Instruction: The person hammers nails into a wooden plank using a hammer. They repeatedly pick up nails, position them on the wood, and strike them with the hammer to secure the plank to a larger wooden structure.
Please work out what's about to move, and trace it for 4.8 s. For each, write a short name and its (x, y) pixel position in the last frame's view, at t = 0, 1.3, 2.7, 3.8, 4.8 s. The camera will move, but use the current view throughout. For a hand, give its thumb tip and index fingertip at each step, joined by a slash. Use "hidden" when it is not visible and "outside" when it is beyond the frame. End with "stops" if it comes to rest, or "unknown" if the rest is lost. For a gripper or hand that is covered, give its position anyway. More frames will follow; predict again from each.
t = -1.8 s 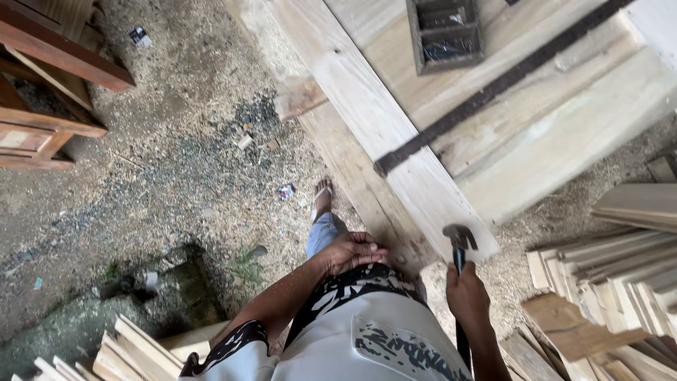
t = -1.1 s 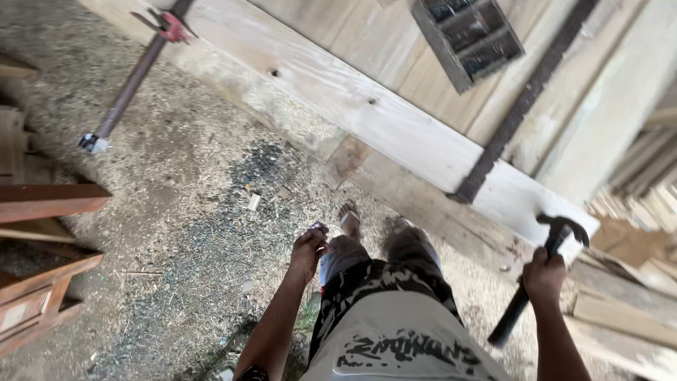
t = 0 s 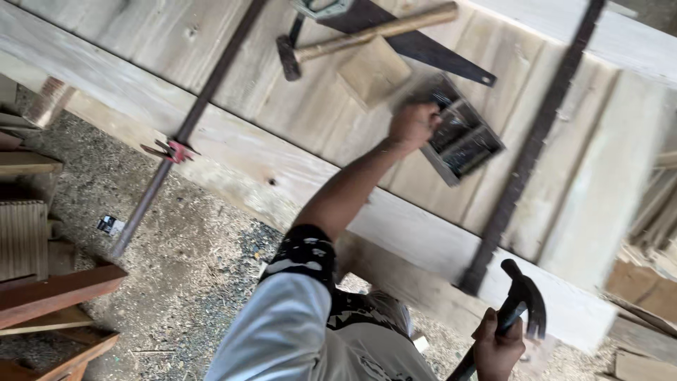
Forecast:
black claw hammer: (508, 314) (366, 235) outside outside outside
left hand: (440, 117)/(436, 116) outside outside outside outside
right hand: (490, 312)/(492, 319) (356, 232)/(370, 233) outside outside outside

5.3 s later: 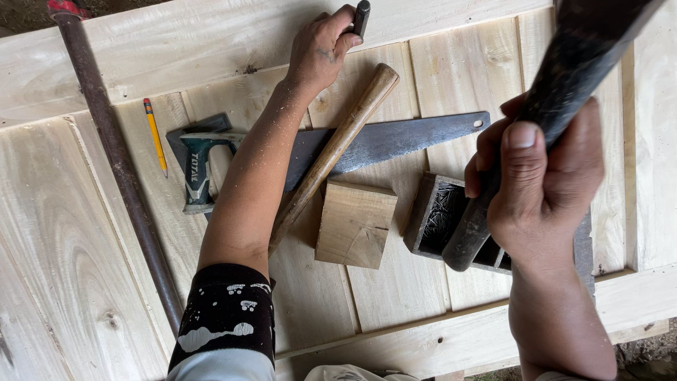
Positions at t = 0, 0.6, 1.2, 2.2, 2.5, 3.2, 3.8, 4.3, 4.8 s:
black claw hammer: (555, 90) (429, 63) (548, 63) outside outside outside (585, 41) (593, 38) outside
dark metal nail punch: (361, 20) (364, 32) (369, 28) (395, 9) (421, 7) (476, 2) (483, 6) (481, 10) hidden
left hand: (361, 36)/(356, 25) (359, 40)/(356, 27) (366, 40)/(361, 31) (398, 21)/(399, 11) (470, 2)/outside (472, 11)/outside (476, 13)/(477, 4) (474, 15)/(476, 4) outside
right hand: (524, 120)/(517, 112) (418, 85)/(423, 87) (481, 92)/(473, 90) outside/(675, 138) outside outside (586, 41)/(582, 52) (587, 47)/(588, 57) outside

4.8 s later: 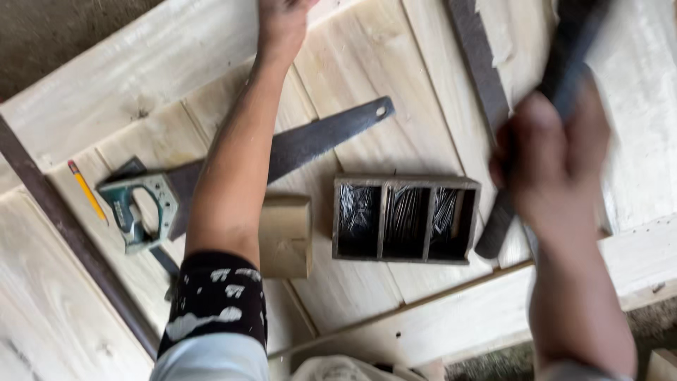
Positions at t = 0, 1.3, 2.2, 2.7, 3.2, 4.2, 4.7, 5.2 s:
black claw hammer: (563, 74) outside (598, 71) (635, 211) (669, 338) outside outside outside
right hand: (528, 114)/(520, 118) (662, 112)/(640, 126) outside unknown

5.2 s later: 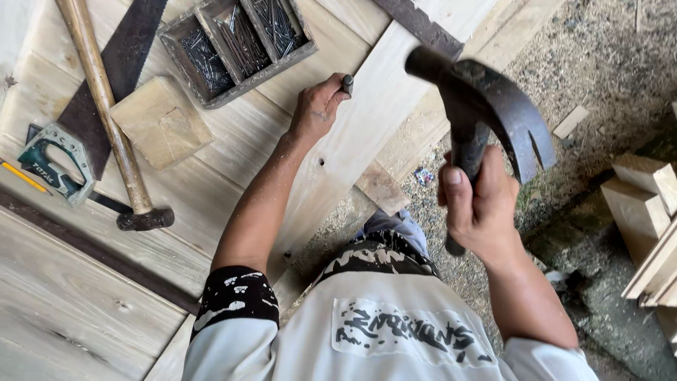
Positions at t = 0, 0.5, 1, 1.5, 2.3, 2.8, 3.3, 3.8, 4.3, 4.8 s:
black claw hammer: (470, 143) (399, 103) (378, 124) (532, 198) (565, 85) outside outside (529, 11) (452, 215) (380, 266)
dark metal nail punch: (347, 86) (336, 84) (325, 82) (314, 81) outside outside outside outside (298, 157) (283, 166)
left hand: (343, 93)/(345, 83) (350, 93)/(354, 85) (347, 97)/(352, 83) (323, 91)/(322, 81) outside outside outside outside (303, 164)/(299, 161) (285, 175)/(281, 171)
right hand: (451, 169)/(457, 165) (393, 164)/(406, 156) (378, 150)/(394, 143) (512, 208)/(503, 215) (553, 94)/(541, 111) (589, 0)/(578, 25) outside (520, 38)/(515, 54) (447, 227)/(449, 236) (372, 281)/(385, 286)

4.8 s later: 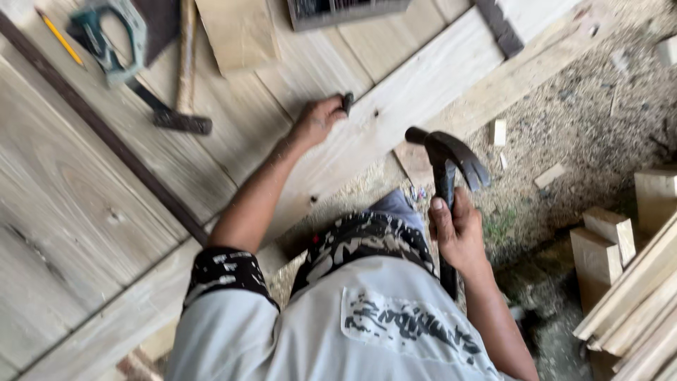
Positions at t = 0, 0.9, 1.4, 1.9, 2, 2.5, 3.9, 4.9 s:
black claw hammer: (444, 188) (422, 178) (466, 162) (457, 150) (409, 141) (435, 170) (305, 184) (410, 184)
dark metal nail punch: (347, 103) (344, 100) (350, 113) (350, 113) (353, 109) (288, 118) (277, 179) (134, 236)
left hand: (346, 112)/(342, 107) (343, 114)/(341, 110) (346, 119)/(351, 109) (346, 120)/(351, 110) (347, 117)/(351, 108) (291, 129)/(292, 126) (275, 178)/(279, 170) (157, 233)/(152, 228)
right hand: (436, 200)/(441, 211) (409, 191)/(418, 202) (439, 184)/(441, 175) (414, 164)/(413, 163) (398, 154)/(399, 156) (417, 181)/(418, 187) (313, 196)/(323, 191) (403, 198)/(414, 199)

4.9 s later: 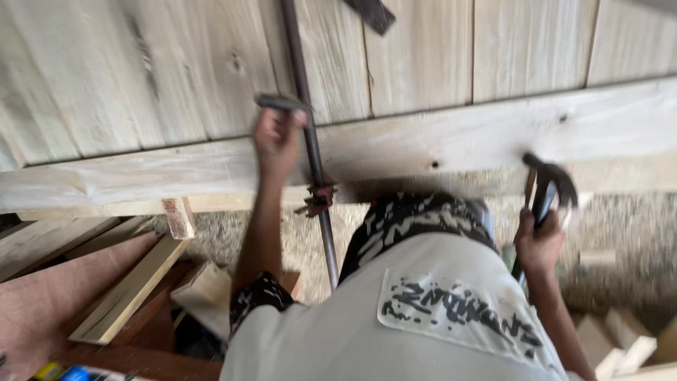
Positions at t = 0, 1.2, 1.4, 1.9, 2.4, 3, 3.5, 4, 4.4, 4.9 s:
black claw hammer: (542, 206) hidden hidden hidden hidden outside outside outside outside outside
dark metal nail punch: (280, 104) (537, 261) (550, 268) (621, 267) outside outside outside outside outside outside
left hand: (303, 114)/(299, 106) (541, 273)/(544, 265) (556, 278)/(559, 271) (630, 275)/(631, 265) outside outside outside outside outside outside

